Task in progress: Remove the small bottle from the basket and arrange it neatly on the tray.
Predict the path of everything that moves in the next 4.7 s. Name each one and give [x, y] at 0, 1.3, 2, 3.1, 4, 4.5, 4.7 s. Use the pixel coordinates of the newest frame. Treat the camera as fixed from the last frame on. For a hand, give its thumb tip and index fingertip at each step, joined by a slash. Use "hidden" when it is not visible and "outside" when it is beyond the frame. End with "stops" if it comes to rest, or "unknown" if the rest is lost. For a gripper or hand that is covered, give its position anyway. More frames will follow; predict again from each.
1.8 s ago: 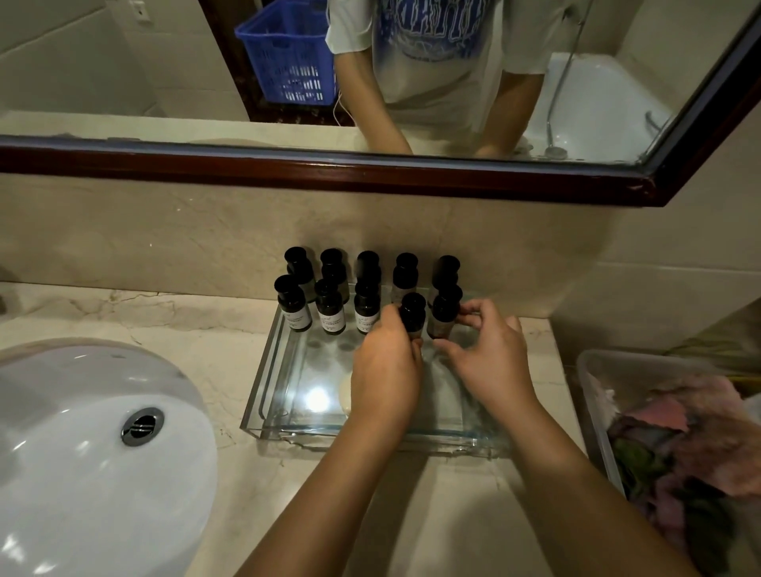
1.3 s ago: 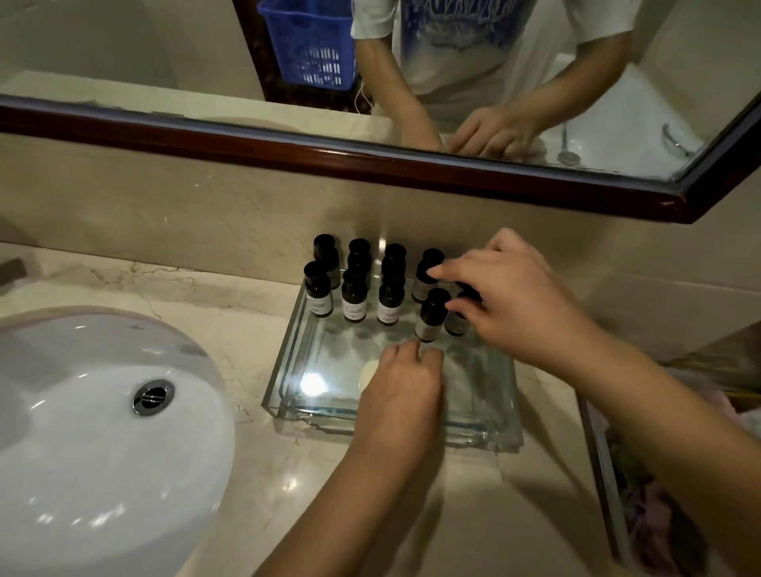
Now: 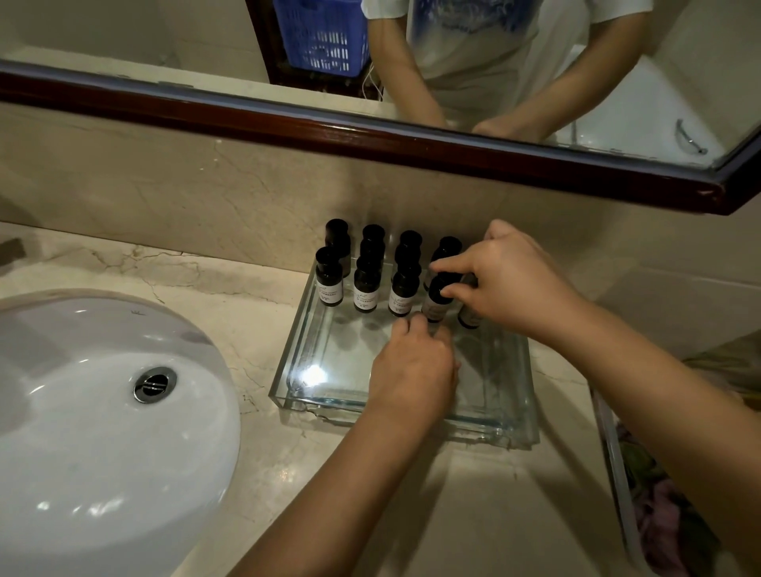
small black-capped bottle: [470, 313] [478, 300] stops
plain heart-shaped soap: [383, 370] [383, 370] [383, 370] [383, 370] [330, 333] [323, 334] [323, 334]
left hand: [456, 350]/[442, 317] [465, 356]/[469, 327] [466, 351]/[476, 321] [392, 393]/[368, 320] [348, 351]/[318, 312] [345, 364]/[309, 292] [325, 390]/[302, 314]
right hand: [434, 280]/[420, 247] [465, 317]/[481, 295] [462, 314]/[474, 302] [421, 379]/[424, 336] [356, 331]/[350, 301] [353, 347]/[363, 319] [402, 372]/[403, 343]

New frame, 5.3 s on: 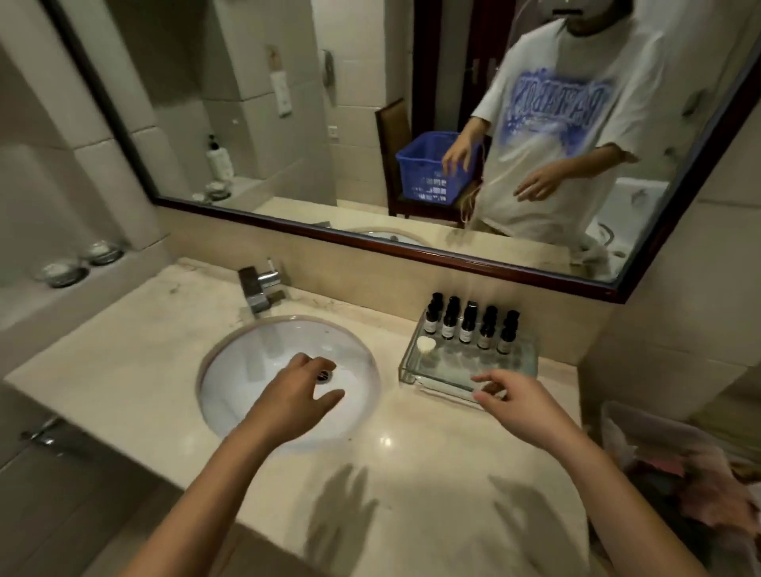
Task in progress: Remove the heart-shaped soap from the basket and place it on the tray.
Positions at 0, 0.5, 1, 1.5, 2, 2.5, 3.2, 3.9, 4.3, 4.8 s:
left hand: [344, 383]/[336, 357] outside unknown
right hand: [470, 389]/[466, 373] outside unknown

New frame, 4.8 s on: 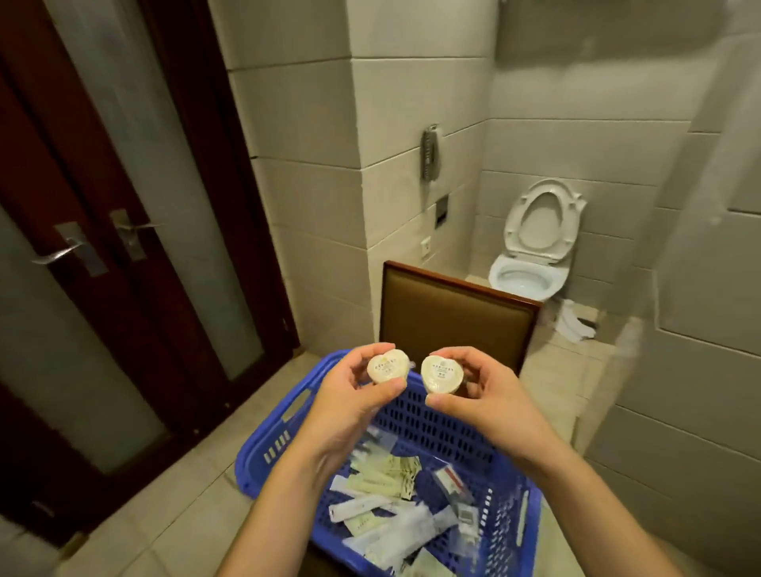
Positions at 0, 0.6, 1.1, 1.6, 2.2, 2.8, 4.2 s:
labelled heart-shaped soap: [388, 366] outside hidden hidden hidden hidden hidden
labelled heart-shaped soap: [441, 374] outside hidden hidden hidden hidden hidden
left hand: [404, 386]/[397, 350] outside unknown
right hand: [421, 399]/[427, 359] outside unknown

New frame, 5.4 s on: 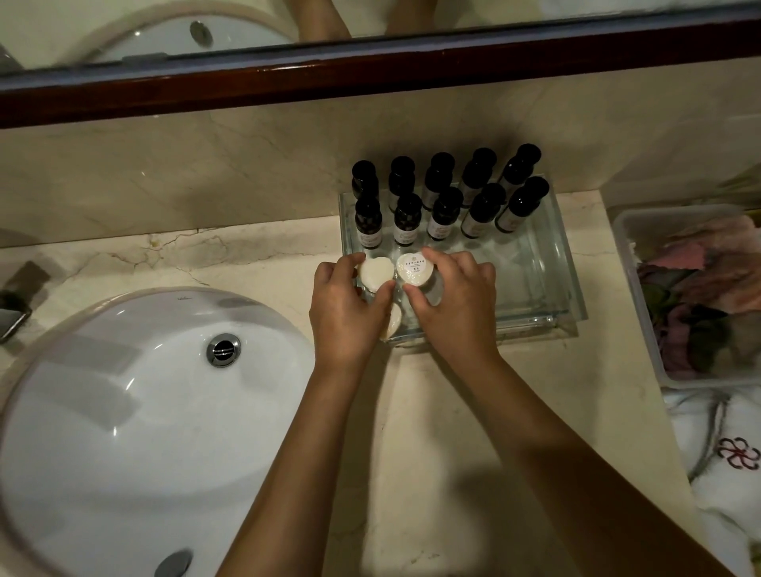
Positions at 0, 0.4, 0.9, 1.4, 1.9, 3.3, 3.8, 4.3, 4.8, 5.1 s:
left hand: [391, 277]/[362, 246] [395, 276]/[355, 245] [387, 341]/[359, 304] [381, 331]/[358, 300] [353, 363]/[323, 335] unknown
right hand: [405, 281]/[425, 244] [404, 283]/[432, 237] [393, 327]/[397, 291] [389, 321]/[393, 285] [422, 337]/[426, 305] unknown

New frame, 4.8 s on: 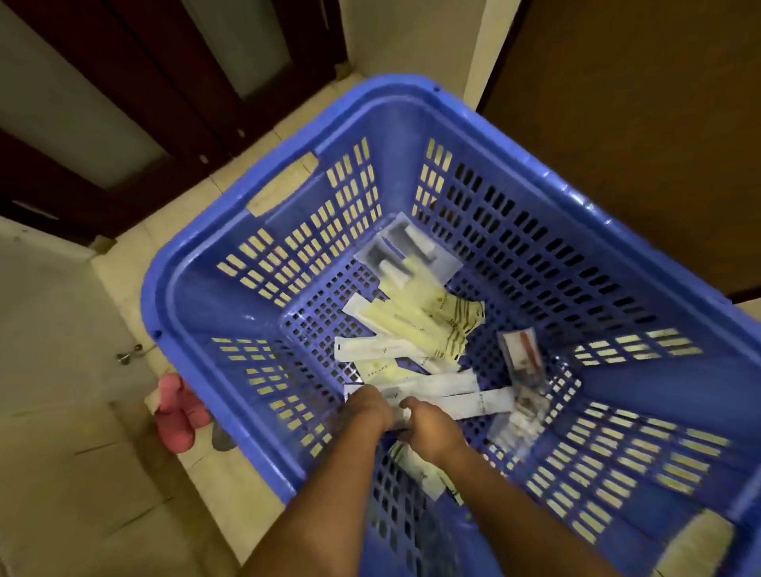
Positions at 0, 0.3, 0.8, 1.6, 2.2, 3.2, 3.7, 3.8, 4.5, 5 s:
labelled heart-shaped soap: hidden hidden [425, 410] [688, 467] hidden hidden hidden hidden hidden hidden
left hand: [387, 413]/[373, 409] [390, 410]/[367, 396] [426, 403]/[405, 404] [680, 544]/[716, 424] unknown
right hand: [401, 430]/[401, 405] [428, 428]/[412, 412] [433, 401]/[429, 422] [721, 532]/[727, 444] unknown

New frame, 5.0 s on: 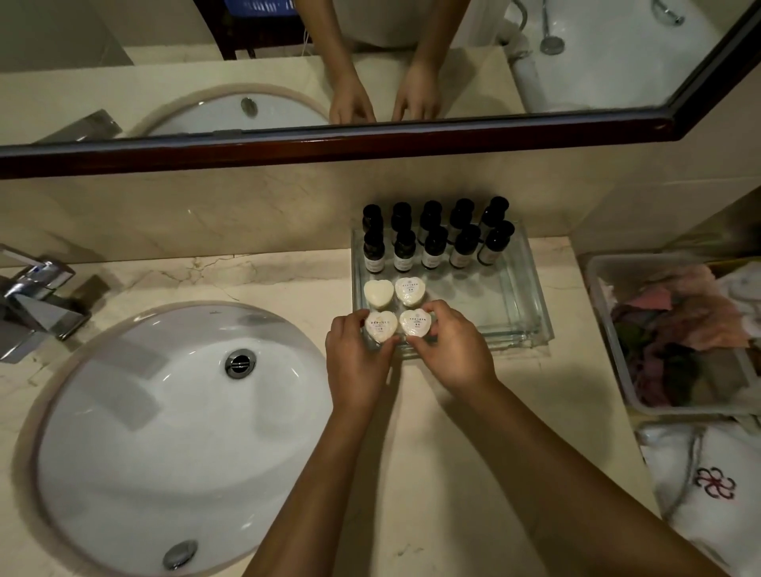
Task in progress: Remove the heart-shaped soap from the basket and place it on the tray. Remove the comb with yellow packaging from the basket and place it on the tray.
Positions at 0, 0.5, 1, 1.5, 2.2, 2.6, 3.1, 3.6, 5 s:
left hand: [398, 334]/[367, 308] [397, 335]/[367, 309] [378, 361]/[335, 329] outside unknown
right hand: [407, 333]/[420, 307] [407, 332]/[419, 303] [413, 342]/[437, 300] [181, 522]/[196, 453] unknown

